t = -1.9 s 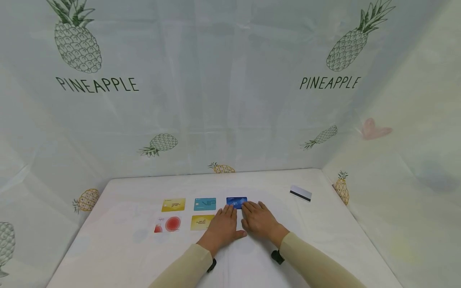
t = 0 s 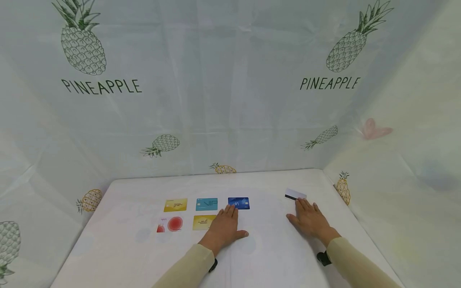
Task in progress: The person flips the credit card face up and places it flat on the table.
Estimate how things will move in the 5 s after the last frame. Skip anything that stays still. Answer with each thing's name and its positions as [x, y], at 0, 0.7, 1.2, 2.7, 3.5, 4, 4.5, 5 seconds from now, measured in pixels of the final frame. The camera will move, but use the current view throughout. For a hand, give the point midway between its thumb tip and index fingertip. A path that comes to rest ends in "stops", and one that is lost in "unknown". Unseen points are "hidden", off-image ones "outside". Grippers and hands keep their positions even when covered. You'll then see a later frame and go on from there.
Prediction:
silver-white card with black magnetic stripe: [295, 196] [278, 205] [271, 211] [241, 228] stops
right hand: [296, 211] [281, 222] [273, 230] [244, 249] [247, 235] stops

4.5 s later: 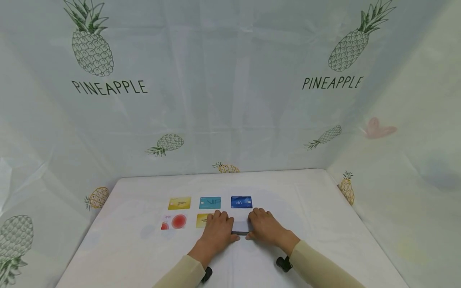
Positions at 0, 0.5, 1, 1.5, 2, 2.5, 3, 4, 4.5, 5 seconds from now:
left hand: [236, 235] [236, 234] [237, 233] [238, 228] [241, 226] [244, 228] [241, 227] [238, 226] stops
right hand: [249, 234] [250, 234] [250, 234] [250, 231] [246, 229] [243, 230] [250, 227] [254, 225] stops

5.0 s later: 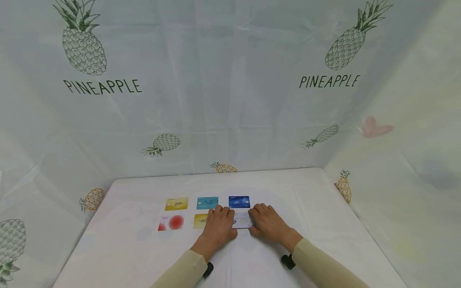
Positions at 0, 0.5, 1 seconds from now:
left hand: [235, 224] [235, 228] [244, 241]

